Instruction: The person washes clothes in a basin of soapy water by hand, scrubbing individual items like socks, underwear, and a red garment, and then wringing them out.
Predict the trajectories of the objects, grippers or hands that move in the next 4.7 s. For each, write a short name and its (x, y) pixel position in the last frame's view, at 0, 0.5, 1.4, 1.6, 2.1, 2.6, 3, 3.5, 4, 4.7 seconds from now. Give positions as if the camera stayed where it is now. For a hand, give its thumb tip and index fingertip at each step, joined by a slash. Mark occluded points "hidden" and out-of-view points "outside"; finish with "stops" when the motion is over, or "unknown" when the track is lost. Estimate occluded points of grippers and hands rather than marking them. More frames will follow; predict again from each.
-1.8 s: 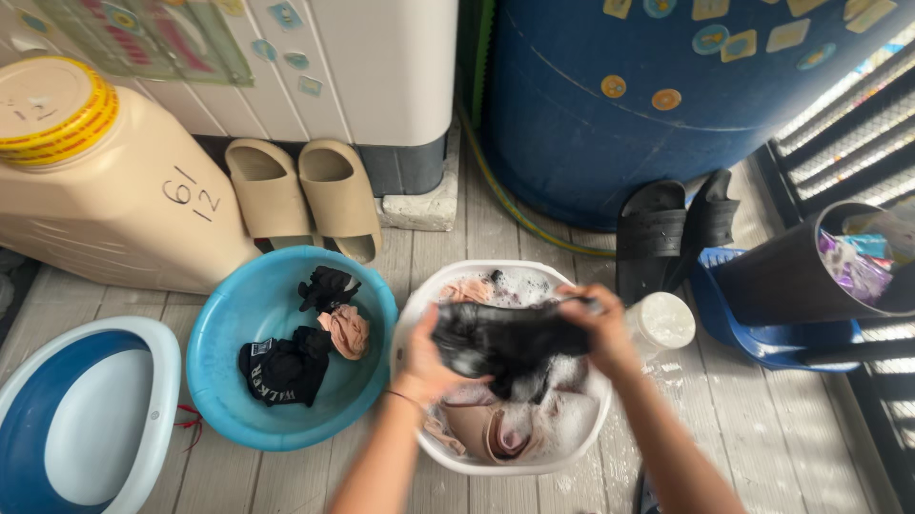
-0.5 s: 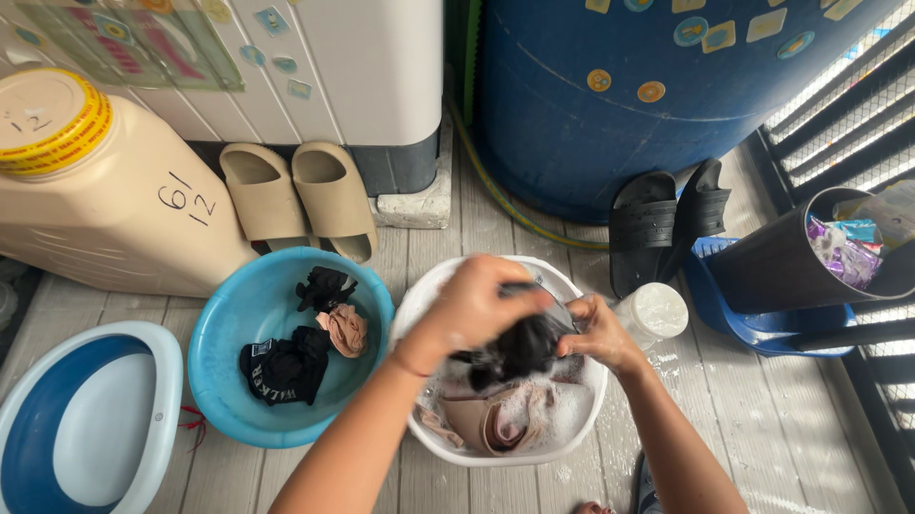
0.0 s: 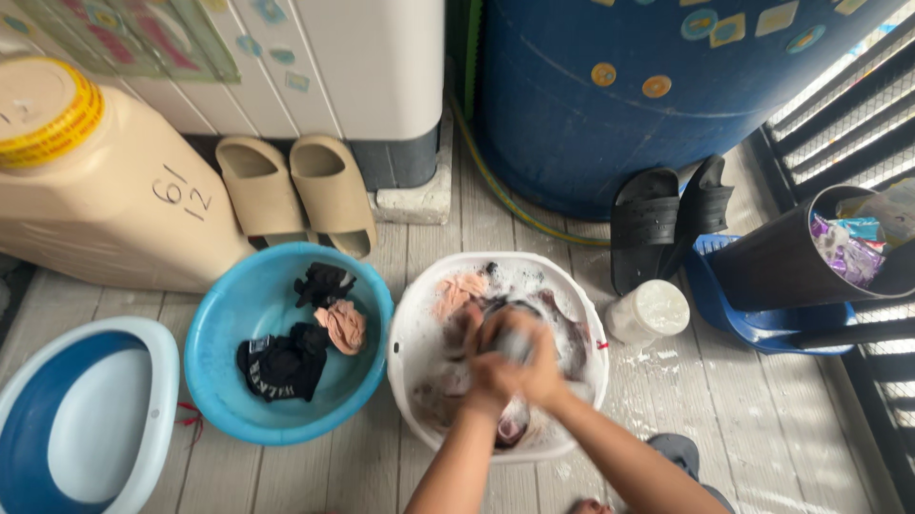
black underwear with grey waistband: (509, 334) (516, 344) (516, 342) (528, 350) (498, 347) (513, 332) (518, 336) (490, 325) (531, 327) (514, 322)
left hand: (460, 333)/(496, 323) (503, 335)/(515, 326) (562, 333)/(558, 279) (565, 336)/(540, 313) (434, 310)/(477, 304) (512, 327)/(515, 347) (519, 330)/(497, 305) (421, 281)/(436, 274) (479, 353)/(501, 320) (512, 351)/(501, 300)
right hand: (494, 359)/(504, 337) (508, 332)/(511, 334) (557, 308)/(560, 305) (557, 335)/(561, 330) (521, 325)/(530, 312) (500, 325)/(513, 351) (522, 310)/(539, 317) (561, 329)/(567, 322) (495, 361)/(500, 363) (529, 309)/(532, 320)

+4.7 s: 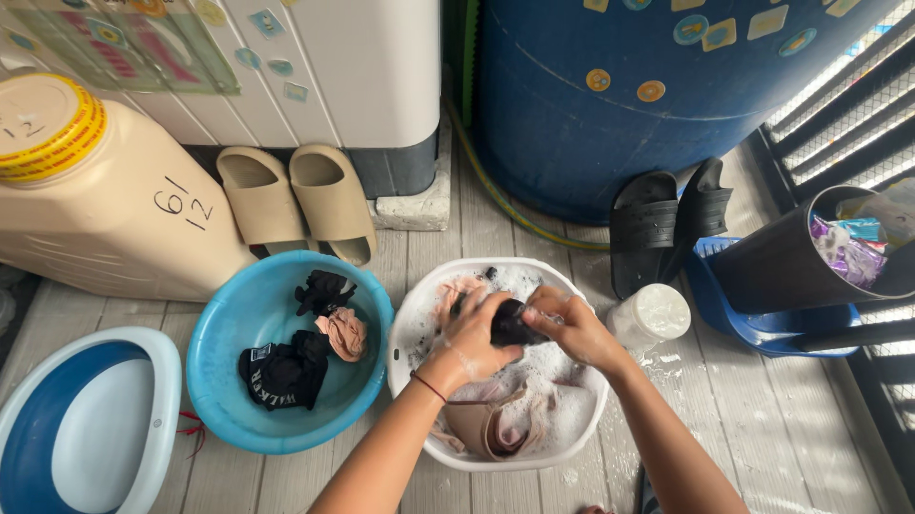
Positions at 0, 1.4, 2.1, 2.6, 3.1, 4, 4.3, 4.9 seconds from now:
black underwear with grey waistband: (513, 324) (502, 344) (492, 319) (503, 310) (517, 300) (479, 341) (482, 333) (496, 300)
left hand: (512, 353)/(501, 302) (496, 331)/(509, 334) (478, 352)/(467, 352) (486, 367)/(479, 363) (497, 297)/(496, 291) (476, 385)/(472, 369) (480, 375)/(478, 375) (507, 304)/(492, 307)
right hand: (529, 311)/(532, 322) (501, 347)/(501, 340) (512, 375)/(499, 345) (511, 372)/(507, 361) (527, 328)/(528, 304) (529, 380)/(508, 365) (533, 371)/(517, 371) (521, 358)/(512, 326)

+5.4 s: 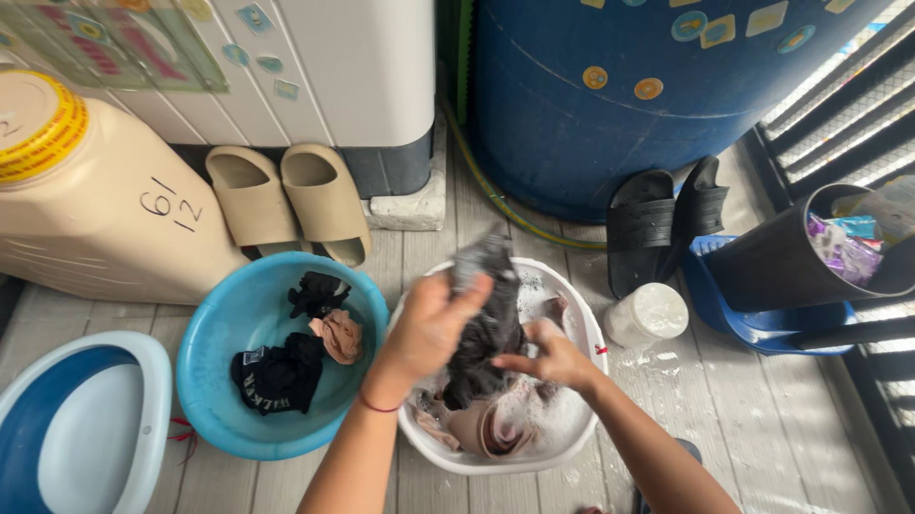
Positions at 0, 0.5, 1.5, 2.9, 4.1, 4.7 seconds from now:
black underwear with grey waistband: (483, 317) (483, 321) (526, 343) (508, 356) (508, 351) (488, 360)
left hand: (476, 279)/(479, 295) (445, 347)/(488, 316) (530, 345)/(520, 320) (499, 342)/(498, 356) (468, 340)/(497, 331) (484, 342)/(502, 344)
right hand: (512, 360)/(511, 336) (449, 383)/(483, 373) (535, 314)/(549, 329) (507, 294)/(525, 306) (455, 405)/(478, 401) (483, 350)/(491, 363)

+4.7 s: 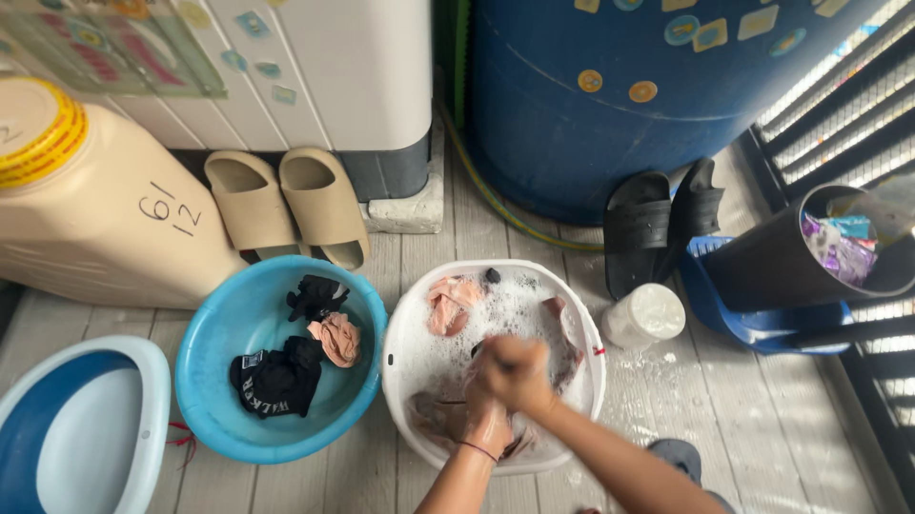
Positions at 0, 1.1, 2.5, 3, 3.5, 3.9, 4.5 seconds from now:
black underwear with grey waistband: (489, 357) (487, 347) hidden (492, 302) (494, 321) (474, 292) (504, 348)
left hand: (484, 338)/(502, 341) (429, 315)/(460, 319) (480, 374)/(472, 373) (503, 350)/(486, 319) (494, 317)/(481, 269) (443, 285)/(446, 259) (518, 373)/(534, 316)
right hand: (484, 347)/(492, 360) (501, 333)/(511, 334) (507, 372)/(507, 371) (497, 279)/(500, 271) (500, 372)/(509, 296) (496, 318)/(488, 271) (521, 389)/(485, 348)

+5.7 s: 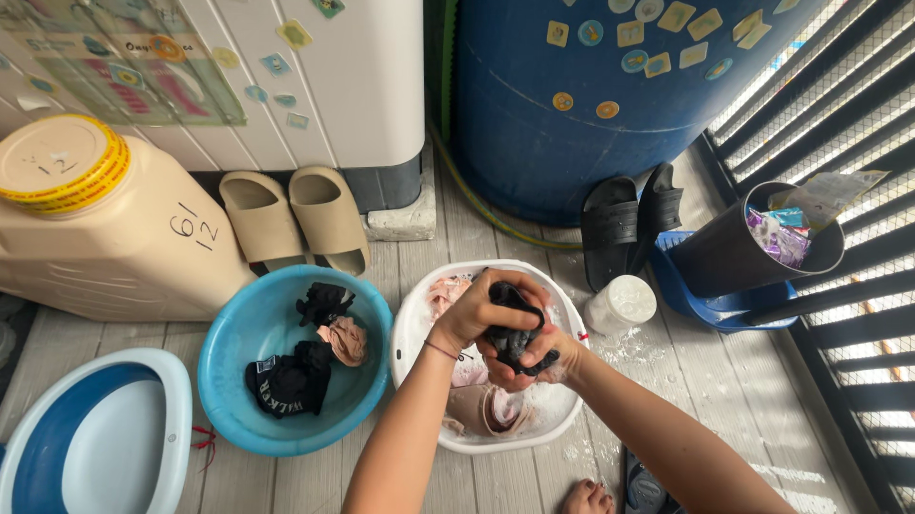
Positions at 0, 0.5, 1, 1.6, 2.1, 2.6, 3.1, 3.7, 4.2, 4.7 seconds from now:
black underwear with grey waistband: (515, 326) (486, 292) (510, 307) (503, 297) (495, 286) (319, 360) (319, 393) stops
mauve-brown garment: hidden hidden hidden hidden hidden hidden (475, 356) (500, 362) (478, 341) (481, 359)
left hand: (534, 319)/(550, 298) (502, 269)/(497, 268) (508, 278)/(532, 269) (522, 273)/(521, 273) (513, 278)/(495, 265) (354, 324)/(336, 309) (443, 342)/(456, 325) (488, 366)/(489, 335) (465, 353)/(456, 342) (477, 358)/(460, 352)
right hand: (527, 361)/(494, 355) (478, 339)/(493, 313) (507, 354)/(488, 331) (483, 358)/(484, 337) (486, 336)/(490, 305) (506, 363)/(492, 346) (487, 342)/(475, 341) (519, 322)/(504, 309) (481, 394)/(491, 356) (492, 354)/(495, 344)

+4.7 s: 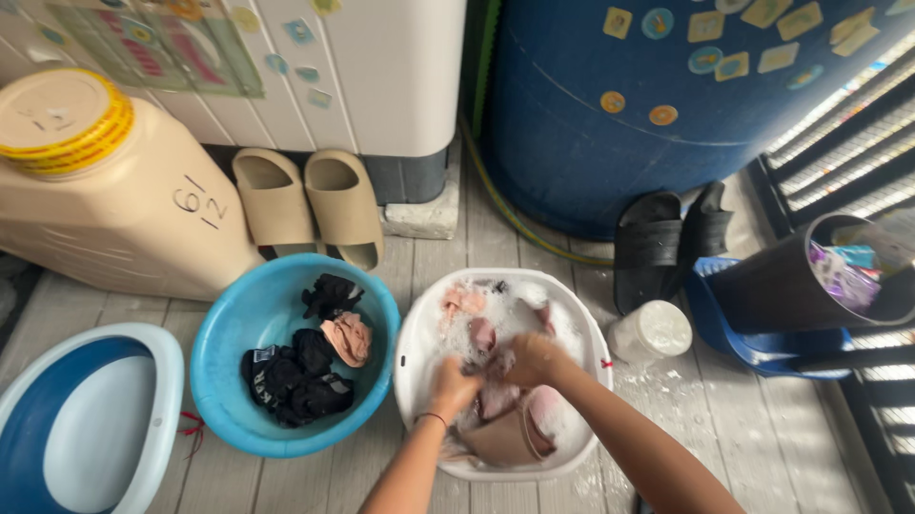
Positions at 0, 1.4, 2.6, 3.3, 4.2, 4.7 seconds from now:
black underwear with lettered waistband: (499, 287) (499, 287) (499, 287) (499, 287) (516, 300) (551, 294)
mauve-brown garment: (495, 374) (508, 376) (494, 393) stops
peach garment: (463, 303) (488, 327) (464, 370) stops
small red garment: hidden hidden (466, 329) (471, 293) (429, 320) hidden
left hand: (491, 371)/(472, 362) (455, 338)/(469, 303) (473, 320)/(474, 319) (469, 299)/(455, 281) (516, 314)/(506, 292) (505, 267)/(505, 274)
right hand: (508, 370)/(512, 359) (536, 341)/(523, 335) (542, 359)/(547, 347) (491, 344)/(487, 326) (529, 279)/(527, 291) (614, 314)/(584, 266)

